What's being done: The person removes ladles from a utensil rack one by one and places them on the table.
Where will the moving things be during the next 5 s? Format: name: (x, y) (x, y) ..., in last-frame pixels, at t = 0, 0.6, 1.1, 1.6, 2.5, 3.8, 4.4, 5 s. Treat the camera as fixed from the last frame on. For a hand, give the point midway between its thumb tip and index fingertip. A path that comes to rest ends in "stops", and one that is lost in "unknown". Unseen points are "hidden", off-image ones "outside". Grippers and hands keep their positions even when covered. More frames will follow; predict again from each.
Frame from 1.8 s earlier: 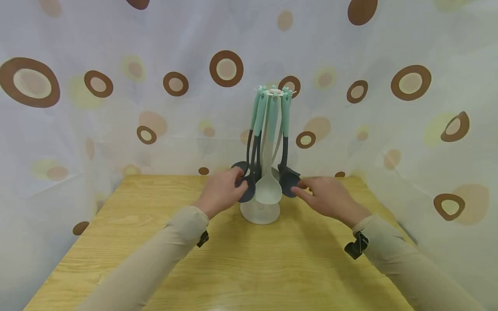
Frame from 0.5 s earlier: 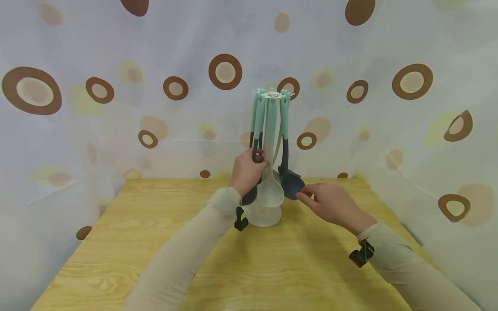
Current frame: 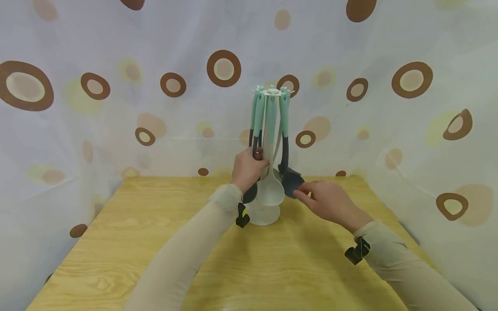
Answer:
white utensil rack: (265, 160) (266, 161) (260, 161) (246, 161) stops
black ladle with mint handle: (286, 149) (287, 150) (281, 150) (265, 150) (264, 150) (290, 166) (318, 188) (335, 204)
white ladle with mint handle: (271, 152) (273, 152) (264, 153) (248, 154) stops
left hand: (270, 157) (274, 158) (268, 160) (254, 157) (251, 160) stops
right hand: (300, 195) (298, 192) (301, 192) (299, 191) (271, 166) (292, 176) (318, 195) (335, 202)

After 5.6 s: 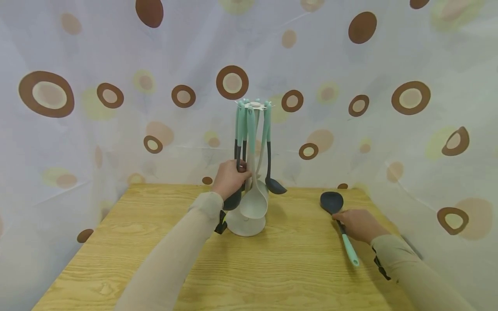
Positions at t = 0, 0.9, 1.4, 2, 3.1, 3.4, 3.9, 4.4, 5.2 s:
black ladle with mint handle: (341, 226) (339, 232) (346, 227) (352, 227) stops
right hand: (338, 219) (339, 228) (344, 221) (349, 220) (305, 203) (287, 196) (263, 181) (261, 178) (266, 180)

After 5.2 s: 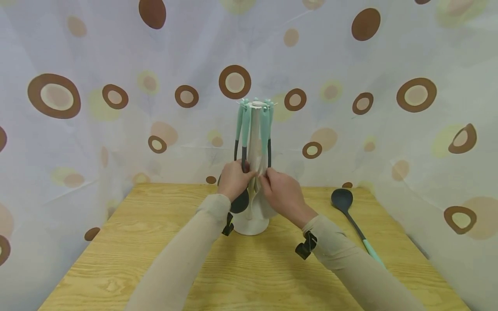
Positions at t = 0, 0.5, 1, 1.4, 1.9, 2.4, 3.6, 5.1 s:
white ladle with mint handle: (265, 162) (276, 161) (293, 168) (306, 193) (312, 211) (320, 219) (330, 230) (331, 228)
right hand: (269, 180) (276, 179) (289, 182) (304, 195) (311, 209) (318, 214) (327, 220) (329, 218)

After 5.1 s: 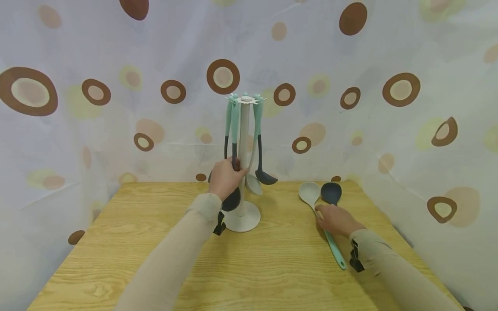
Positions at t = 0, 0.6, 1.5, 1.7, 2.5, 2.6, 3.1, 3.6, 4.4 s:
white ladle with mint handle: (321, 222) (322, 222) (310, 192) stops
white ladle with mint handle: (252, 155) (252, 155) (252, 155) (252, 155) (253, 157) (252, 157) (252, 156) (257, 154) (267, 162)
right hand: (319, 212) (317, 210) (294, 200) (286, 193) (258, 172) (256, 170) (255, 167) (257, 167) (261, 176)

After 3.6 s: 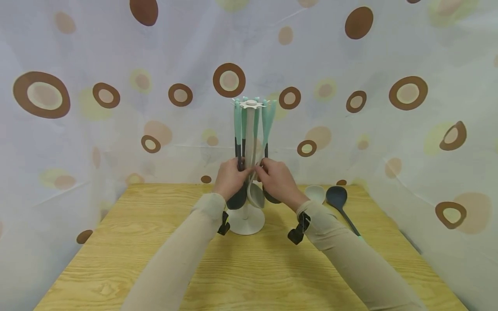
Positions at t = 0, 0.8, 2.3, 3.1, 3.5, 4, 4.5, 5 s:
white ladle with mint handle: (262, 156) (273, 165) (296, 214) (298, 218) (301, 221) (303, 227) stops
right hand: (262, 170) (266, 178) (299, 215) (301, 214) (304, 216) (304, 218) (302, 223) (303, 222)

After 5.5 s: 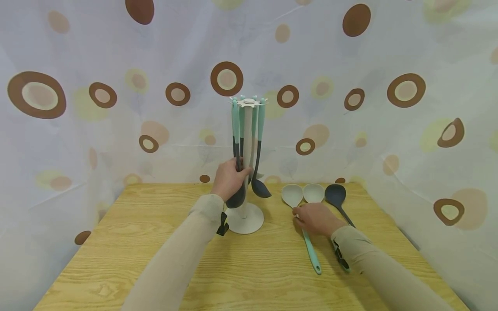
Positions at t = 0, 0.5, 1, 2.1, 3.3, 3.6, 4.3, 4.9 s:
black ladle with mint handle: (258, 152) (258, 152) (258, 152) (257, 153) (276, 180) (275, 199) (274, 217) (276, 220)
right hand: (298, 215) (279, 200) (269, 182) (259, 167) (277, 188) (277, 201) (276, 213) (281, 212)

